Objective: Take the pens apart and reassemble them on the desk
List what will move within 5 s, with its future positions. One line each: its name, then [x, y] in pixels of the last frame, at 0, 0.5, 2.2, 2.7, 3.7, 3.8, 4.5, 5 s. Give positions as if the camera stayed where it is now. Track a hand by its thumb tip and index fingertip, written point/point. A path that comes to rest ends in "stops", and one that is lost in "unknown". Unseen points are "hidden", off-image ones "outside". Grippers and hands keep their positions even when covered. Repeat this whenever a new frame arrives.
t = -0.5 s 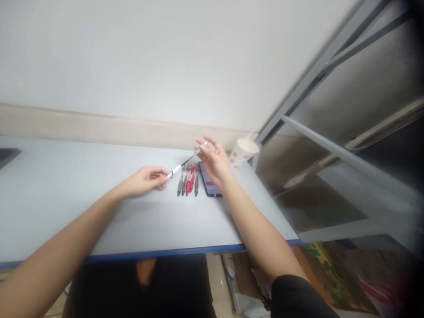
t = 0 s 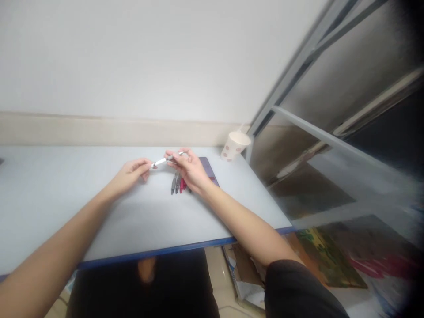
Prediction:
white pen: [161, 162] [146, 160] [147, 159] [146, 161] [164, 175] [165, 177] [173, 169] [171, 168]
left hand: [155, 164]/[154, 171] [145, 157]/[136, 169] [146, 155]/[142, 163] [147, 156]/[144, 161] [165, 170]/[164, 157] [166, 171]/[166, 159] [167, 176]/[164, 186] [171, 182]/[161, 191]
right hand: [173, 153]/[181, 153] [164, 163]/[171, 169] [162, 170]/[167, 169] [163, 166]/[167, 181] [157, 182]/[163, 153] [159, 177]/[164, 154] [168, 166]/[174, 147] [167, 163]/[175, 151]

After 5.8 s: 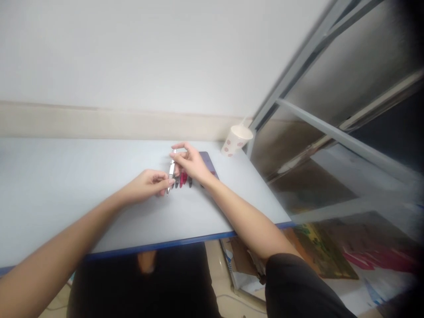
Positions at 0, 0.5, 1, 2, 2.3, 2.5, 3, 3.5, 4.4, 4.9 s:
white pen: [172, 170] [159, 176] [163, 169] [174, 169] [162, 172] [160, 175] [155, 173] [152, 173] [146, 174] [146, 174]
dark gray pen: [190, 180] [190, 180] [190, 180] [190, 180] [190, 180] [186, 179] [175, 175] [164, 172] [175, 176] [174, 172]
red pen: [185, 178] [185, 178] [185, 178] [185, 178] [185, 178] [184, 177] [170, 173] [161, 174] [166, 171] [166, 171]
red pen: [182, 178] [182, 178] [182, 178] [182, 178] [182, 178] [181, 176] [167, 173] [160, 175] [162, 172] [162, 172]
black and clear pen: [174, 178] [174, 178] [174, 178] [174, 178] [174, 178] [173, 176] [161, 174] [153, 179] [153, 175] [153, 175]
black and clear pen: [178, 179] [178, 179] [178, 179] [178, 179] [178, 179] [177, 176] [164, 174] [157, 178] [157, 174] [157, 174]
left hand: [176, 183]/[163, 193] [177, 186]/[166, 195] [176, 180]/[166, 190] [171, 178]/[165, 185] [166, 177]/[162, 164] [164, 180]/[168, 172] [162, 174]/[166, 173] [156, 172]/[166, 172] [169, 194]/[173, 170] [168, 191]/[169, 176]
right hand: [168, 153]/[172, 150] [166, 155]/[168, 154] [170, 149]/[173, 143] [173, 149]/[172, 140] [177, 150]/[188, 167] [173, 167]/[183, 171] [161, 173]/[166, 178] [160, 168]/[161, 173] [177, 178]/[176, 172] [177, 182]/[183, 188]

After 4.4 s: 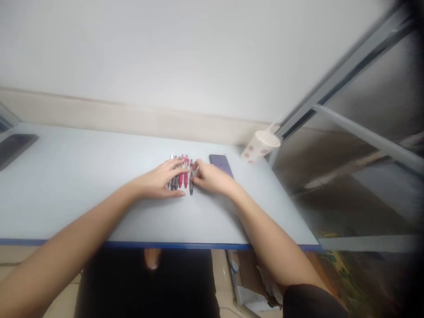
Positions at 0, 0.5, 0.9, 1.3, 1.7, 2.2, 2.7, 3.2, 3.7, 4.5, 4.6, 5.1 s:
dark gray pen: [191, 177] [191, 172] [188, 152] [185, 161] [182, 165] [183, 169] [187, 168] [182, 167] [183, 169] [182, 168] [182, 168] [190, 156]
left hand: [184, 194]/[189, 171] [183, 191]/[185, 176] [176, 158]/[176, 139] [173, 160]/[174, 164] [175, 162]/[173, 173] [180, 166]/[168, 181] [183, 168]/[171, 183] [180, 165]/[166, 180] [178, 166]/[171, 181] [177, 165]/[169, 180] [177, 165]/[168, 179] [179, 162]/[175, 174]
right hand: [192, 178]/[192, 173] [192, 183]/[198, 190] [191, 160]/[197, 166] [189, 151]/[197, 174] [183, 163]/[193, 177] [184, 163]/[198, 179] [185, 157]/[202, 175] [186, 169]/[186, 170] [184, 173]/[184, 167] [184, 171]/[187, 172] [186, 166]/[189, 174] [196, 156]/[196, 151]

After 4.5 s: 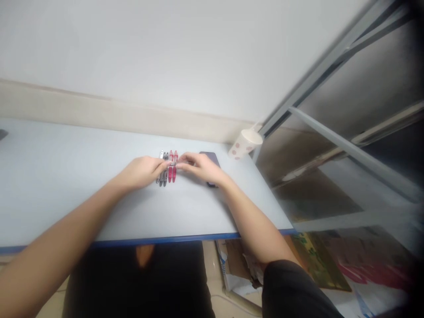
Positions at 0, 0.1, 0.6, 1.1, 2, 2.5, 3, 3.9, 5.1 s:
dark gray pen: [174, 164] [175, 164] [183, 152] [184, 151] [184, 150] [183, 150] [178, 158] [175, 160] [173, 164]
left hand: [169, 162]/[162, 177] [169, 162]/[160, 176] [171, 159]/[168, 171] [171, 162]/[177, 161] [170, 160]/[175, 161] [170, 160]/[175, 159] [171, 162]/[174, 165] [170, 163]/[170, 165] [169, 166]/[169, 168]
right hand: [176, 167]/[179, 168] [178, 162]/[181, 170] [188, 153]/[187, 148] [195, 139]/[197, 138] [193, 140]/[195, 137] [190, 143]/[192, 141] [179, 163]/[179, 157] [177, 160]/[179, 165] [175, 163]/[181, 173]

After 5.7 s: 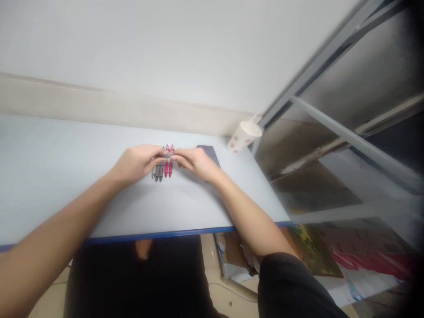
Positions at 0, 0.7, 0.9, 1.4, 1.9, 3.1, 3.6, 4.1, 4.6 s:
dark gray pen: [168, 156] [168, 157] [169, 158] [167, 158] [169, 160] [186, 156] [189, 156] [184, 159] [176, 166]
red pen: [171, 162] [171, 162] [171, 162] [171, 162] [171, 162] [171, 158] [171, 158] [167, 157] [163, 145]
left hand: [164, 158]/[164, 160] [165, 159]/[163, 162] [165, 160]/[162, 163] [165, 160]/[163, 164] [162, 145]/[158, 139] [174, 163]/[167, 166] [169, 166]/[164, 170] [169, 162]/[165, 170] [168, 148]/[161, 157]
right hand: [171, 157]/[173, 165] [171, 155]/[171, 165] [171, 154]/[170, 165] [168, 155]/[172, 172] [166, 161]/[174, 172] [177, 146]/[184, 137] [180, 144]/[188, 137] [174, 147]/[180, 140] [165, 151]/[173, 149]

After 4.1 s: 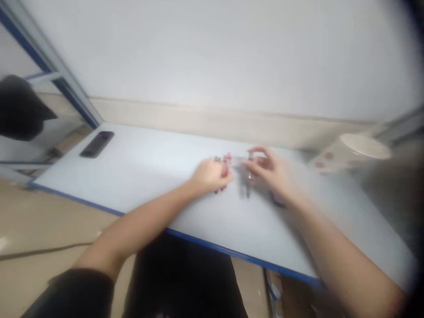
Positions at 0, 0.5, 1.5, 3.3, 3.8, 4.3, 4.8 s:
dark gray pen: [249, 175] [239, 181] [249, 183] [240, 178] [236, 178] [236, 181] [239, 173]
red pen: [226, 168] [224, 155] [215, 156] hidden [204, 158] [206, 166] [210, 168]
left hand: [228, 174]/[223, 181] [231, 160]/[222, 168] [221, 157]/[204, 138] unknown
right hand: [241, 160]/[246, 153] [230, 163]/[235, 162] [235, 169]/[236, 166] [241, 159]/[241, 164] [228, 160]/[235, 160] [228, 161]/[230, 160] [232, 157]/[235, 152]

